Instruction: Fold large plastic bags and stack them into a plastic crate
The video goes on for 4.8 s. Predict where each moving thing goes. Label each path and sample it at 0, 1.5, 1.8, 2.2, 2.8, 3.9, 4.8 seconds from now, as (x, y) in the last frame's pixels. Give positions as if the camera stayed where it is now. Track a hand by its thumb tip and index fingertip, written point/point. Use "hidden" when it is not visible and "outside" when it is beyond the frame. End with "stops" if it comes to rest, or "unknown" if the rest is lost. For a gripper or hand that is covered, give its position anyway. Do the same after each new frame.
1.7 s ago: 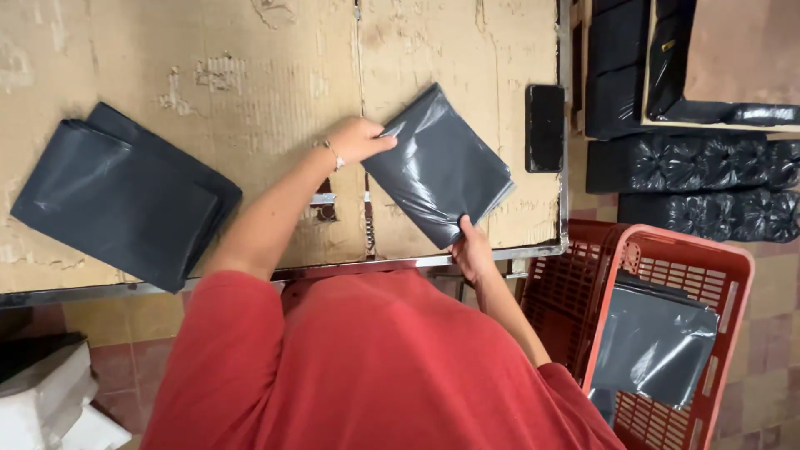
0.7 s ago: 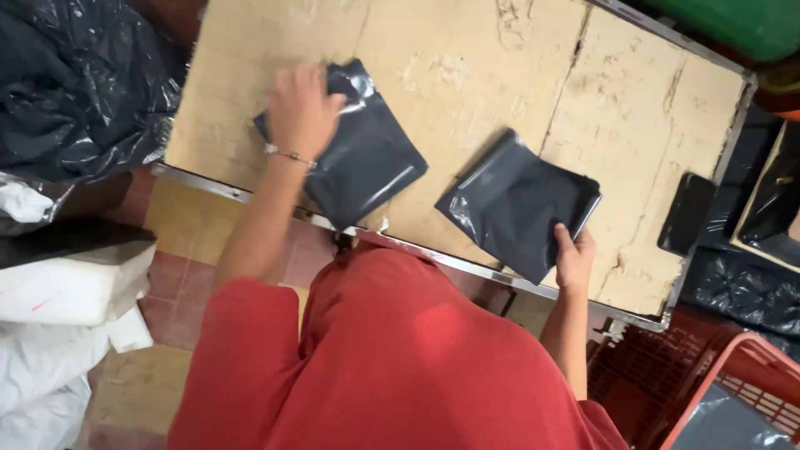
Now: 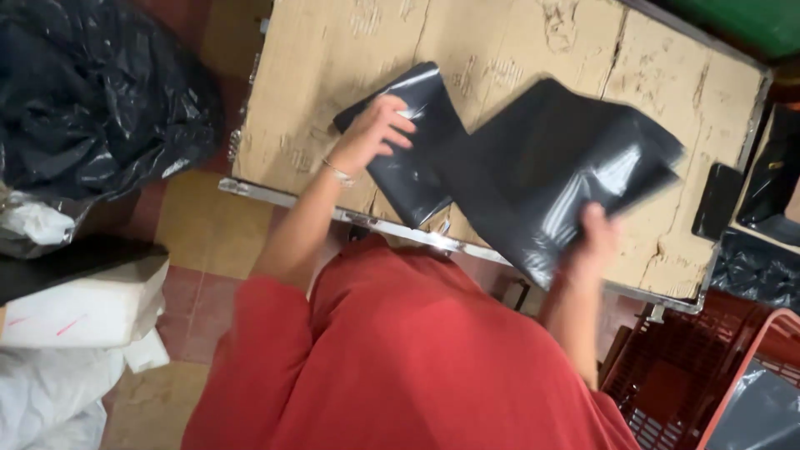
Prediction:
dark gray plastic bag: (562, 175) (543, 205) (619, 290) outside outside hidden hidden
dark gray plastic bag: hidden hidden hidden hidden hidden outside (418, 107)
left hand: (385, 102)/(400, 106) (555, 187)/(558, 176) (709, 307)/(724, 281) (693, 292)/(699, 282) (660, 267)/(665, 266) (352, 223)/(353, 220) (276, 118)/(308, 127)
right hand: (584, 205)/(593, 188) (558, 212)/(580, 178) (615, 358)/(618, 354) outside outside (523, 9)/(532, 32) (493, 188)/(498, 182)

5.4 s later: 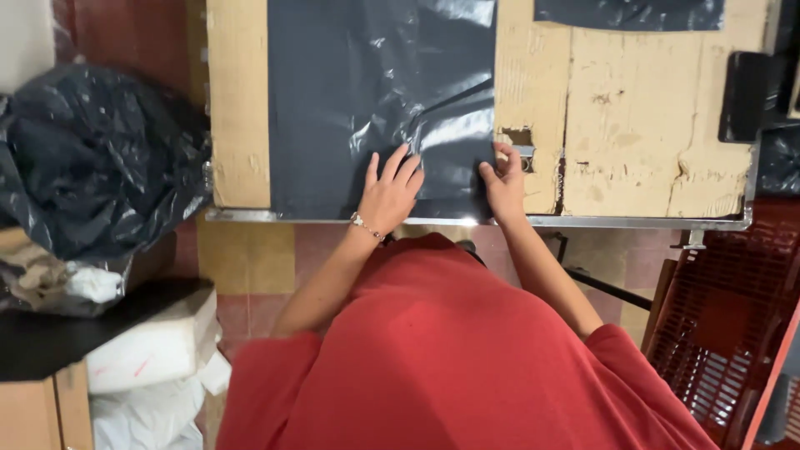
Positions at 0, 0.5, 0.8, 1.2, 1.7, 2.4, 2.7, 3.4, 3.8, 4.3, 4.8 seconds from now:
dark gray plastic bag: (382, 100) (386, 77) (399, 54) (413, 137) (386, 7) (393, 32) (391, 17) (388, 70) (392, 79) (394, 114) (425, 117)
left hand: (412, 197)/(419, 175) (419, 224)/(408, 188) (307, 209)/(308, 196) (222, 320)/(213, 322) outside/(264, 6) (352, 20)/(345, 0) (423, 54)/(414, 14) outside/(299, 13) (303, 102)/(269, 64) (383, 208)/(372, 204) (366, 106)/(356, 93)
right hand: (482, 164)/(495, 145) (472, 155)/(481, 123) (504, 147)/(493, 119) (598, 242)/(601, 225) outside outside outside (496, 117)/(483, 109) (491, 136)/(481, 127) (393, 194)/(379, 170) (458, 152)/(446, 162)

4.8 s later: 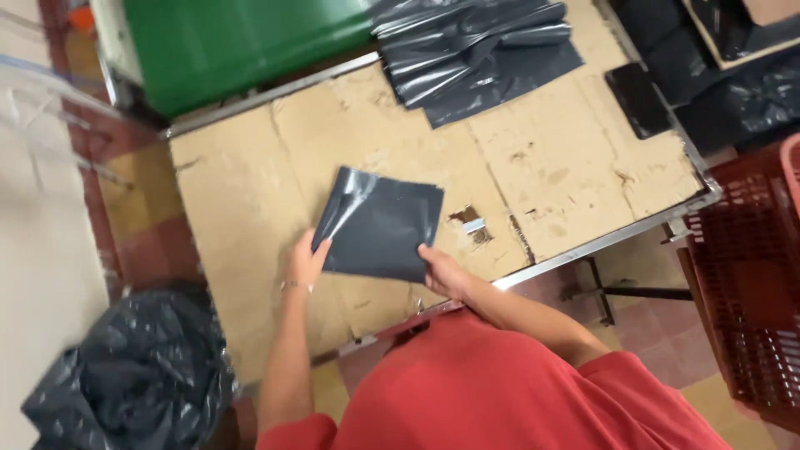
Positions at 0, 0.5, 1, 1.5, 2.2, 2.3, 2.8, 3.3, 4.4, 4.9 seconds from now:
dark gray plastic bag: (379, 225) (317, 243) stops
dark gray plastic bag: (475, 53) (475, 53) outside (498, 38) (505, 161) (507, 158) (512, 153) (583, 212) (491, 107) (515, 142)
left hand: (328, 238)/(318, 231) (349, 145)/(330, 140) (399, 94)/(393, 98) (378, 114)/(375, 119) (446, 209)/(419, 202) (447, 212)/(419, 198) (446, 224)/(447, 208) (515, 298)/(516, 296) (523, 130)/(502, 99) (392, 131)/(422, 122)
right hand: (414, 242)/(409, 253) (553, 75)/(559, 69) (543, 41)/(548, 33) (594, 50)/(590, 53) (580, 155)/(586, 148) (579, 162)/(588, 153) (599, 166)/(590, 145) outside/(794, 178) (532, 44)/(543, 26) (603, 97)/(601, 93)

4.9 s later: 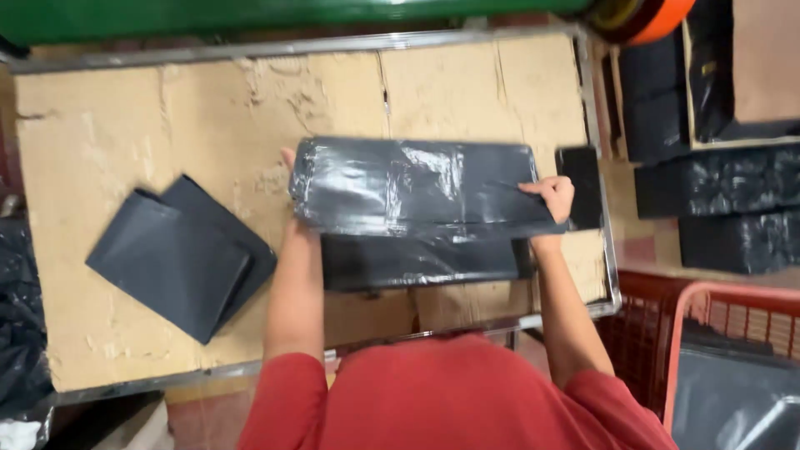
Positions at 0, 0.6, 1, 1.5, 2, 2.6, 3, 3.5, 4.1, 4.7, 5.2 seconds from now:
dark gray plastic bag: (181, 259) (181, 259) (181, 259) (181, 259) (181, 259) (181, 259) (181, 259) (202, 262) (204, 281) hidden hidden
dark gray plastic bag: (422, 206) (417, 217) (416, 227) (433, 233) (480, 246) (501, 269) (440, 260) (399, 308) (234, 260) (187, 259) (200, 271)
left hand: (293, 148)/(338, 143) (314, 231)/(323, 206) (308, 257)/(320, 265) (375, 319)/(368, 321) (433, 213)/(430, 237) (486, 254)/(481, 239) (309, 264)/(298, 246) (136, 229)/(135, 227) (151, 190)/(159, 194) (133, 231)/(115, 217) (194, 223)/(182, 201)
right hand: (526, 188)/(524, 184) (516, 246)/(503, 206) (529, 247)/(521, 255) (447, 301)/(443, 276) (489, 306)/(479, 300) (505, 296)/(526, 289) (484, 267)/(494, 253) (434, 320)/(442, 298) (276, 297)/(303, 274) (233, 287)/(258, 261) (183, 347)/(183, 304)

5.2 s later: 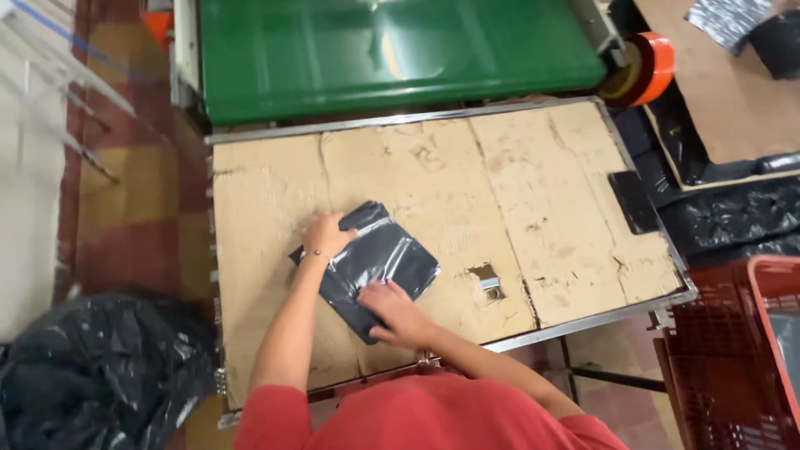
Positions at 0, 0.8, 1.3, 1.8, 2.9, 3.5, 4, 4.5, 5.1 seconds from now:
dark gray plastic bag: (371, 269) (739, 358) outside outside hidden hidden hidden hidden hidden
dark gray plastic bag: hidden (671, 255) (671, 255) (671, 255) (320, 199) (338, 245) (313, 387) (334, 248) (332, 200)
left hand: (361, 233)/(345, 220) (694, 335)/(682, 328) outside (681, 366)/(682, 372) (364, 364)/(370, 358) (340, 296)/(341, 286) (256, 432)/(238, 394) (211, 210)/(236, 203) (357, 233)/(336, 205)
right hand: (370, 329)/(365, 293) (773, 394)/(778, 396) outside outside (392, 224)/(395, 218) (443, 259)/(445, 262) (504, 324)/(524, 323) (443, 170)/(437, 165) (397, 177)/(421, 162)

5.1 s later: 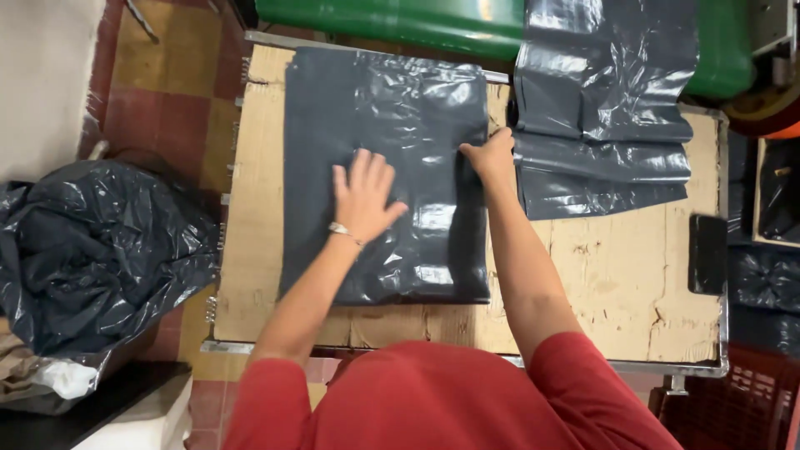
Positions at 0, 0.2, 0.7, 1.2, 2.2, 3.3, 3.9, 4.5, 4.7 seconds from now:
dark gray plastic bag: (385, 177) (385, 179) (389, 177) (387, 243) (392, 258) (386, 230) (385, 239) stops
dark gray plastic bag: (604, 103) (604, 103) (604, 103) (604, 103) (604, 103) (604, 103) (586, 137) (664, 200) (605, 219)
left hand: (399, 205)/(385, 167) (416, 218)/(407, 181) (408, 194)/(403, 172) (293, 171)/(282, 161) (338, 332)/(328, 335) (364, 200)/(348, 187) (553, 254)/(546, 256) (589, 290)/(571, 292) (514, 235)/(497, 233)
right hand: (461, 148)/(494, 138) (464, 136)/(483, 138) (457, 96)/(463, 87) (465, 276)/(467, 268) (441, 318)/(432, 298) (590, 259)/(597, 252) (686, 196)/(690, 194) outside/(797, 216) (744, 252)/(739, 247)

